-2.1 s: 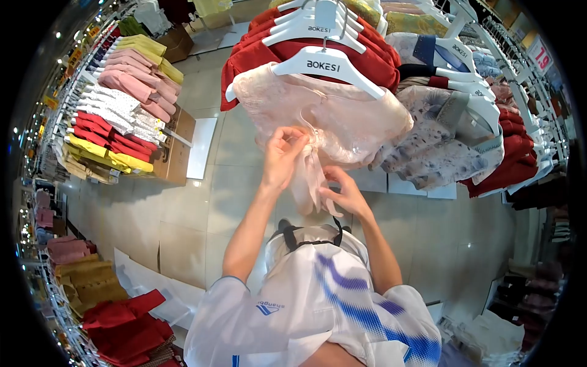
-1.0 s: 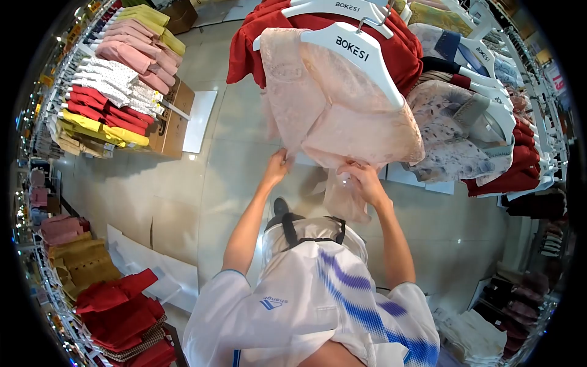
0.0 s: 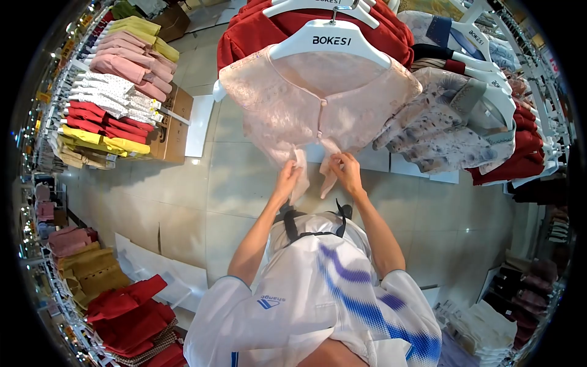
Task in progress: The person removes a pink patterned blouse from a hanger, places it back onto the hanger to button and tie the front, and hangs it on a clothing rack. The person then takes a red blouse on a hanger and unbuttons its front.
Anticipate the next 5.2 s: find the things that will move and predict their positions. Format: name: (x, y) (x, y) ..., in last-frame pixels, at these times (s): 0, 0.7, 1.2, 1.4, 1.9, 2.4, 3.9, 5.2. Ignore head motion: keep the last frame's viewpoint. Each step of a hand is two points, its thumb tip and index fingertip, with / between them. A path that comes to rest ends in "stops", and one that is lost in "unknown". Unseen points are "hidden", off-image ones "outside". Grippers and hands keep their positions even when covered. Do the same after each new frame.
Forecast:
left hand: (301, 167)/(300, 165) (298, 161)/(298, 162) (294, 150)/(291, 148) (298, 152)/(296, 149) (315, 156)/(315, 151) (318, 159)/(322, 156) (317, 163)/(319, 157) (317, 164)/(322, 161)
right hand: (334, 163)/(333, 155) (330, 159)/(331, 155) (354, 144)/(353, 141) (347, 146)/(347, 143) (326, 161)/(326, 151) (323, 163)/(329, 153) (322, 163)/(325, 161) (323, 166)/(327, 162)

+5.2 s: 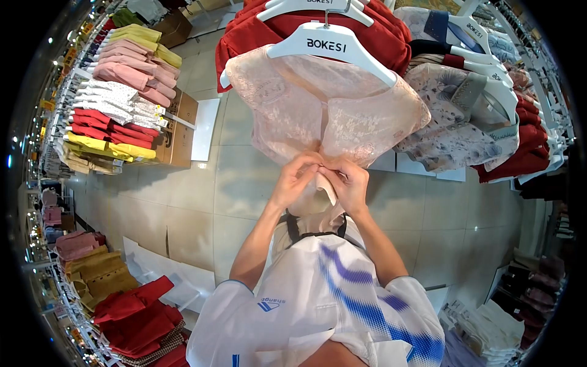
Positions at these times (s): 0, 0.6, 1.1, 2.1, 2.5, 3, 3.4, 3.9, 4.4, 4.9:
left hand: (316, 166)/(321, 162) (321, 167)/(320, 164) (321, 163)/(318, 160) (309, 160)/(306, 156) (316, 165)/(314, 160) (311, 160)/(311, 154) (303, 164)/(299, 155) (306, 161)/(303, 158) (311, 167)/(312, 162) (310, 166)/(314, 163)
right hand: (322, 167)/(326, 163) (327, 162)/(327, 159) (326, 162)/(328, 158) (328, 158)/(332, 146) (324, 152)/(329, 146) (320, 172)/(325, 164) (331, 163)/(335, 158) (318, 169)/(320, 159) stops

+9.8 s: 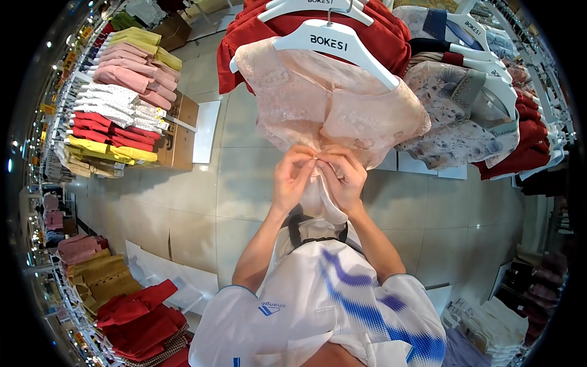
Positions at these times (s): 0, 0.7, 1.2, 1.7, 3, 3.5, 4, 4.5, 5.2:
pink patterned blouse on a white hanger: (330, 99) (329, 99) (328, 97) (328, 98) (325, 104) (317, 104) (317, 106) (322, 109) (320, 97)
left hand: (313, 163)/(311, 156) (314, 163)/(315, 158) (311, 159)/(314, 153) (309, 160)/(309, 155) (328, 166)/(317, 155) (321, 155)/(315, 147) (322, 173)/(306, 158) (299, 180)/(297, 178) (267, 124)/(248, 110)
right hand: (319, 162)/(323, 156) (322, 155)/(326, 152) (320, 167)/(319, 155) (320, 178)/(322, 169) (334, 189)/(330, 185) (337, 187)/(343, 191) (336, 191)/(338, 194) (348, 186)/(348, 185) (380, 131)/(397, 115)

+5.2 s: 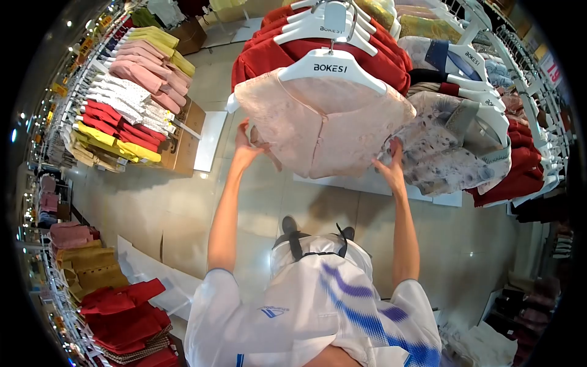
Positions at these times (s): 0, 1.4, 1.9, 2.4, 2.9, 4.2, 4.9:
pink patterned blouse on a white hanger: (323, 119) (323, 118) (325, 104) (325, 99) (320, 104) (208, 95) (231, 45)
left hand: (271, 140)/(255, 124) (252, 94)/(253, 82) (257, 71)/(256, 63) (248, 64)/(250, 56) (241, 63)/(235, 53) (182, 77)/(181, 80) (238, 16)/(240, 15)
right hand: (376, 155)/(394, 140) (399, 110)/(403, 96) (393, 86)/(397, 73) (392, 87)/(398, 71) (395, 85)/(402, 79) (216, 107)/(223, 100) (204, 55)/(211, 53)

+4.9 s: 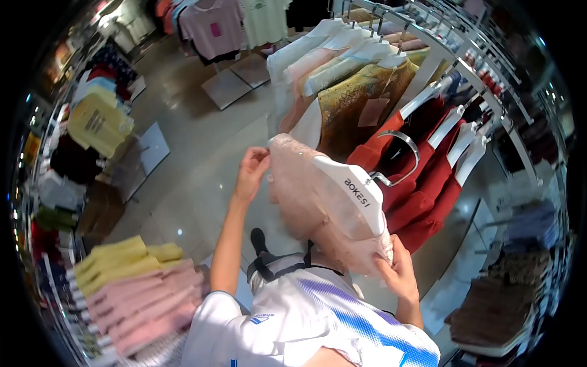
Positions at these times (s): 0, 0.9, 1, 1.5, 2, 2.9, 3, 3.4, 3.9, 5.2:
pink patterned blouse on a white hanger: (326, 209) (346, 191) (346, 187) (339, 147) (324, 125) (370, 120) (367, 119) (354, 101) (355, 96) (355, 96)
mustard yellow floral blouse on a hanger: (360, 103) (360, 85) (365, 87) (346, 109) (339, 103) (339, 102) (338, 102) (346, 85) stops
left hand: (268, 158)/(267, 153) (354, 87)/(347, 68) (362, 90)/(358, 70) (383, 80)/(386, 59) (366, 71)/(375, 54) (377, 73)/(377, 59) (378, 73)/(377, 59) (309, 36)/(305, 27) (321, 53)/(326, 44) (304, 59)/(302, 55)
right hand: (374, 257)/(378, 247) (339, 236)/(347, 235) (336, 229)/(343, 227) (333, 157)/(342, 161) (311, 125)/(325, 129) (374, 99)/(384, 109) (372, 99)/(382, 109) (335, 84)/(358, 80) (315, 50)/(336, 52) (344, 100)/(367, 103)

